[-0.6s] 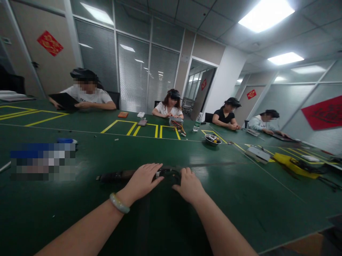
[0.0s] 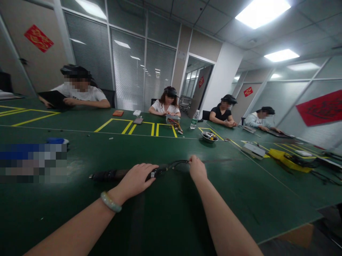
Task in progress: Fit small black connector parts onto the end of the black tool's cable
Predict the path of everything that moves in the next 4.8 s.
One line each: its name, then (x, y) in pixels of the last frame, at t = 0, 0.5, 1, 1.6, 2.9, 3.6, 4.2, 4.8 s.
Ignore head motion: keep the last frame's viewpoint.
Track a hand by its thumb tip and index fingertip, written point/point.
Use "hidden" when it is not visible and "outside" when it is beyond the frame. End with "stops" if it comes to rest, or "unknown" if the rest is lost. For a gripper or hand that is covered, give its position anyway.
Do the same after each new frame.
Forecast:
left hand: (155, 178)/(158, 167) (155, 178)/(160, 169) (155, 178)/(160, 170) (155, 178)/(159, 174) (159, 177)/(162, 171) stops
right hand: (192, 163)/(190, 162) (181, 172)/(180, 168) (174, 176)/(173, 175) (166, 173)/(165, 173) (168, 173)/(168, 173) (166, 174)/(165, 175) (166, 174)/(166, 175) (165, 173)/(164, 168)

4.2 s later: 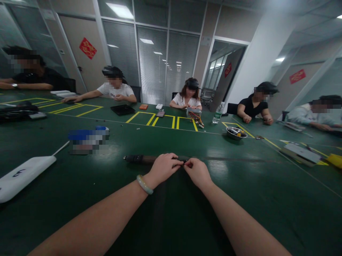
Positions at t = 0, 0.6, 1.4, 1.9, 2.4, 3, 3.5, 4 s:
right hand: (186, 165)/(186, 167) (185, 165)/(184, 160) (184, 163)/(183, 161) (186, 164)/(183, 160) (187, 166)/(187, 164) (187, 166)/(187, 166) (186, 167)/(186, 167) (186, 164)/(183, 159)

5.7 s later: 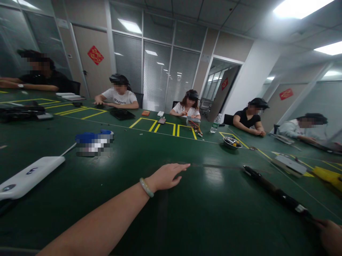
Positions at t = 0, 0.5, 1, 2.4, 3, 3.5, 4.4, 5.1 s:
left hand: (181, 178)/(190, 164) (180, 182)/(188, 168) (180, 183)/(186, 173) (180, 168)/(186, 159) (178, 173)/(181, 161) (179, 173)/(182, 164) (179, 174)/(180, 166) (179, 173)/(180, 170)

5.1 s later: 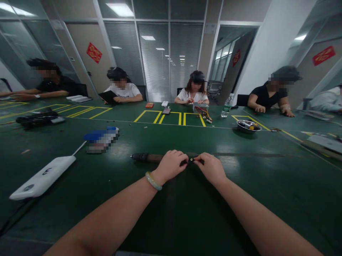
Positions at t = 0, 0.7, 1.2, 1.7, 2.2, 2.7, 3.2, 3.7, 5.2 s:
right hand: (197, 161)/(196, 161) (196, 164)/(195, 165) (194, 164)/(193, 165) (195, 163)/(194, 164) (195, 164)/(195, 164) (193, 165)/(193, 165) (193, 164)/(193, 165) (192, 163)/(189, 158) (197, 168)/(197, 167)

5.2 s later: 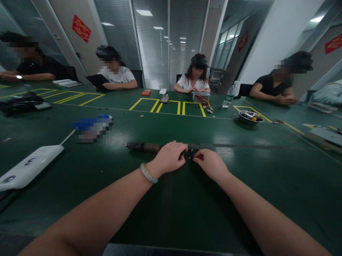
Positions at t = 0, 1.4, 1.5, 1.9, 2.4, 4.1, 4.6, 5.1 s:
black electric screwdriver with cable: (157, 148) (158, 148) (158, 148) (157, 148) (157, 148) (282, 165) (282, 165) hidden
left hand: (183, 156)/(188, 153) (184, 154)/(186, 152) (184, 154)/(186, 152) (185, 154)/(187, 152) (185, 154)/(187, 152) (187, 167)/(193, 166) (188, 167)/(194, 166) (191, 166)/(198, 165)
right hand: (196, 159)/(196, 159) (193, 155)/(193, 155) (193, 155)/(193, 155) (192, 153)/(192, 154) (192, 151)/(189, 146) unknown

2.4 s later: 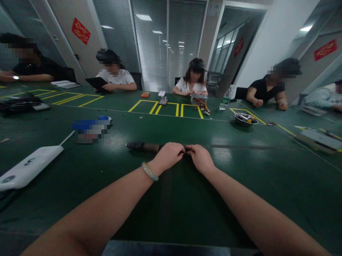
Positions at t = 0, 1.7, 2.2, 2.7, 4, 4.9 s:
black electric screwdriver with cable: (156, 148) (270, 162) (270, 162) hidden (160, 149) (146, 148)
left hand: (183, 154)/(185, 152) (185, 166)/(191, 165) (186, 166)/(192, 165) (188, 165)/(196, 164) (183, 154)/(185, 142) (170, 155)/(174, 145)

